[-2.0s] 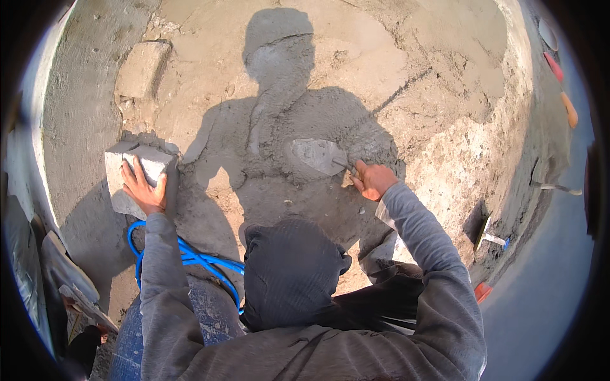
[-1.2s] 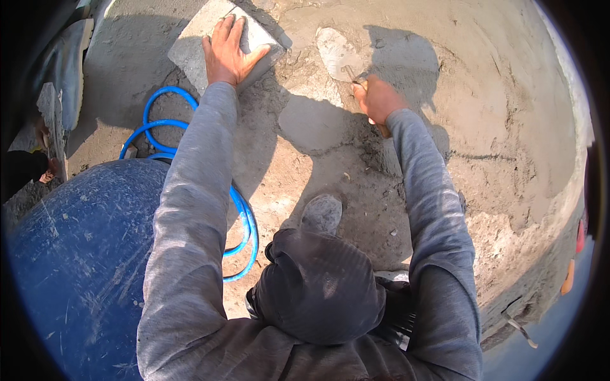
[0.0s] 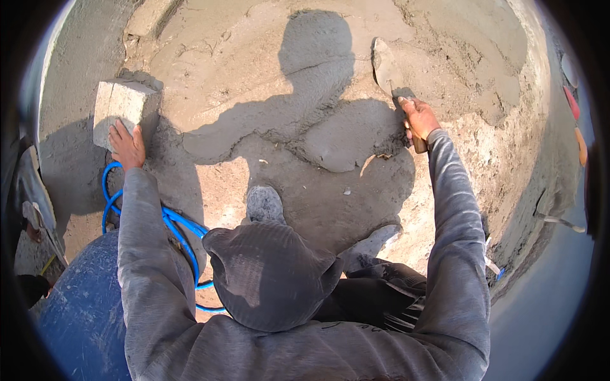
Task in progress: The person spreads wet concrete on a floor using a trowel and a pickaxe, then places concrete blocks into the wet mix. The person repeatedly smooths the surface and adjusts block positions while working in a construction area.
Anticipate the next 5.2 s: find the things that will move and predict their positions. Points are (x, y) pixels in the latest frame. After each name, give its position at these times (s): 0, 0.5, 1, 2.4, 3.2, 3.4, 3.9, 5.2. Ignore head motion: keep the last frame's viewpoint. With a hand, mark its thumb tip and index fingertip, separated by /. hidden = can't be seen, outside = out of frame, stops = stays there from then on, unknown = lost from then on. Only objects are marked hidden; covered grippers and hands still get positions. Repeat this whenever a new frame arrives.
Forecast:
metal trowel with wooden handle: (389, 82) (328, 80) (401, 138) (455, 123) (510, 86) (511, 86) (436, 62) (366, 140)
left hand: (137, 126)/(117, 121) (143, 126)/(121, 120) (148, 119)/(128, 115) (217, 96)/(213, 46) (161, 188)/(138, 161) (183, 174)/(166, 139) (199, 245)/(173, 229) (200, 219)/(178, 203)
right hand: (400, 99)/(402, 110) (335, 104)/(350, 108) (409, 184)/(406, 157) (458, 166)/(458, 144) (507, 100)/(511, 94) (508, 99)/(511, 93) (461, 85)/(456, 63) (408, 136)/(388, 123)

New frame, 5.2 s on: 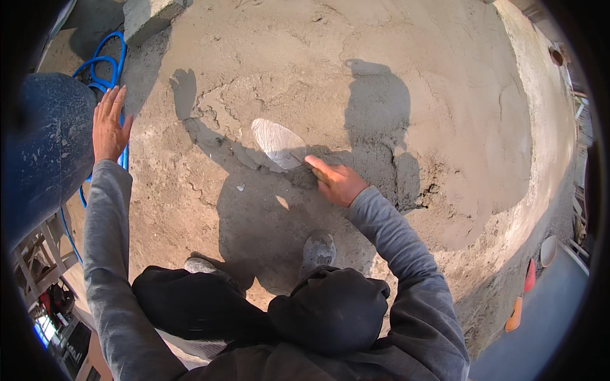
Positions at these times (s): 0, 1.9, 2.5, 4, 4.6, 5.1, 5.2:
metal trowel with wooden handle: (288, 152) (442, 187) (463, 157) outside outside (389, 28) (328, 6)
left hand: (124, 113)/(121, 87) (111, 125)/(98, 110) (162, 132)/(146, 125) (170, 139)/(152, 128) stops
right hand: (330, 177)/(318, 152) (431, 219)/(443, 209) (448, 172)/(463, 170) (350, 9)/outside (317, 3)/outside (395, 62)/(407, 45) (337, 41)/(345, 18)

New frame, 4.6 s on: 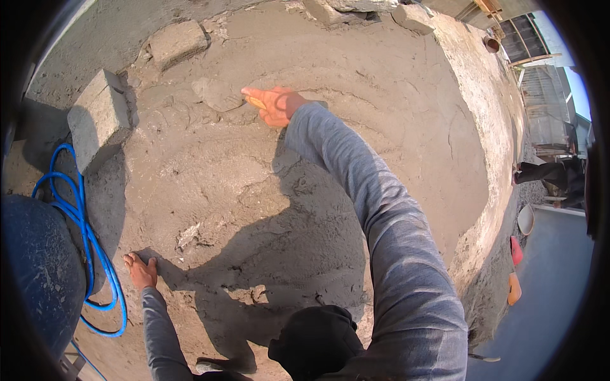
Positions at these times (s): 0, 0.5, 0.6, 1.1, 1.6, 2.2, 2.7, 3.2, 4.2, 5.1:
metal trowel with wooden handle: (229, 95) (344, 118) (283, 110) (227, 86) (165, 136) (159, 141) (290, 124) (292, 194) (239, 129) (221, 218)
left hand: (153, 261)/(131, 252) (152, 260)/(129, 251) (153, 259)/(129, 251) (161, 254)/(135, 246) (164, 253)/(137, 247) (163, 253)/(136, 247) (157, 252)/(132, 244) (151, 252)/(131, 246) (157, 254)/(133, 245) (113, 304)/(106, 285)
right hand: (271, 108)/(253, 87) (354, 156)/(362, 132) (297, 151)/(301, 121) (245, 115)/(248, 87) (193, 160)/(186, 133) (202, 145)/(179, 131) (330, 165)/(312, 136) (338, 220)/(328, 193) (257, 166)/(257, 134) (255, 246)/(237, 220)

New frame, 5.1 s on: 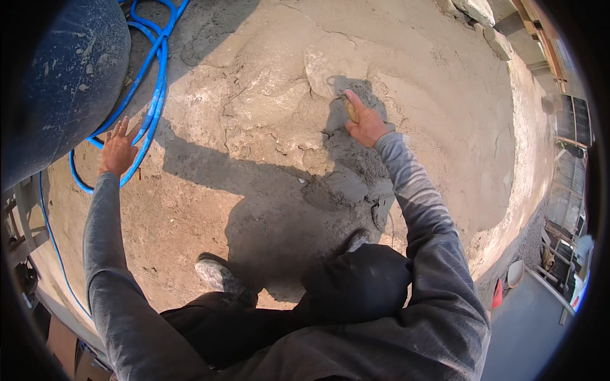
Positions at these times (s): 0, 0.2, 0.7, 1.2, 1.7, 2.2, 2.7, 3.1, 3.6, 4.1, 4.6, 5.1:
metal trowel with wooden handle: (331, 82) (346, 121) (309, 175) (296, 109) (345, 202) (437, 214) (419, 156) (419, 189) (422, 245) (399, 208) (293, 168) (297, 95)
left hand: (132, 149)/(137, 124) (165, 152)/(170, 126) (105, 170)/(97, 156) (88, 182)/(82, 162) (107, 156)/(106, 138) (132, 155)/(137, 133) (131, 184)/(128, 156) (158, 196)/(146, 169) (162, 201)/(145, 167) (158, 176)/(127, 164) (174, 175)/(135, 168) (182, 180)/(141, 171)
right hand: (350, 121)/(346, 90) (374, 163)/(370, 132) (349, 204)/(335, 177) (323, 138)/(313, 109) (369, 222)/(362, 198) (414, 240)/(426, 224) (416, 189)/(422, 165) (413, 222)/(423, 201) (405, 264)/(420, 254) (391, 245)/(405, 223) (285, 215)/(303, 192) (293, 141)/(313, 115)

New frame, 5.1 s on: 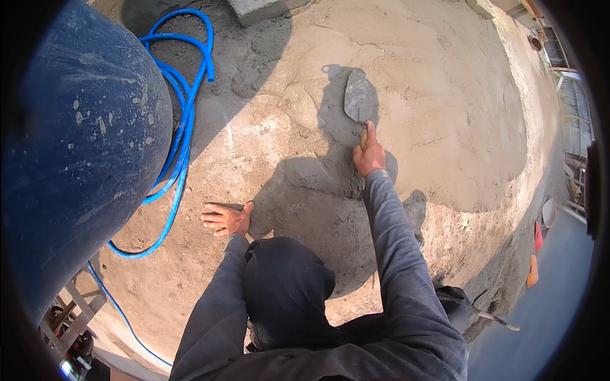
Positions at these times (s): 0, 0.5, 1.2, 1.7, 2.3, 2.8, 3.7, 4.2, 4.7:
metal trowel with wooden handle: (359, 107) (340, 96) (437, 205) (340, 181) (442, 275) outside (368, 362) stops
shovel with blue D-grip: hidden hidden (425, 324) (425, 324) (425, 324) (425, 324) (456, 344) (469, 321) (506, 330)
left hand: (251, 205)/(205, 208) (246, 205)/(201, 207) (222, 195)/(183, 199) (224, 195)/(188, 201) (253, 234)/(228, 210) (389, 280)/(387, 240) (456, 335)/(455, 331) unknown
right hand: (358, 146)/(370, 120) (351, 135)/(349, 105) (425, 233)/(438, 220) (365, 214)/(353, 195) (426, 296)/(430, 295) outside (410, 359)/(425, 358) (475, 359)/(478, 357) (536, 344)/(532, 342)

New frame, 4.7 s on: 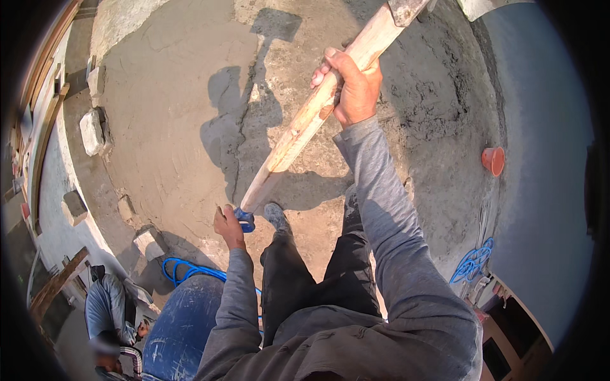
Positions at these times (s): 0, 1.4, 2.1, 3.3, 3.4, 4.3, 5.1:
shovel with blue D-grip: (329, 95) (336, 131) (309, 75) (376, 186) (376, 188) (350, 196) (384, 160)
left hand: (228, 207)/(218, 208) (224, 257)/(229, 266) (260, 222)/(269, 233) (282, 254)/(287, 257) (283, 257)/(288, 260) (266, 327)/(277, 330) (298, 217)/(303, 221)
right hand: (332, 54)/(342, 48) (325, 133)/(328, 135) (296, 70)/(306, 67) (383, 165)/(384, 167) (382, 166)/(384, 167) (336, 202)/(339, 200) (393, 141)/(393, 141)

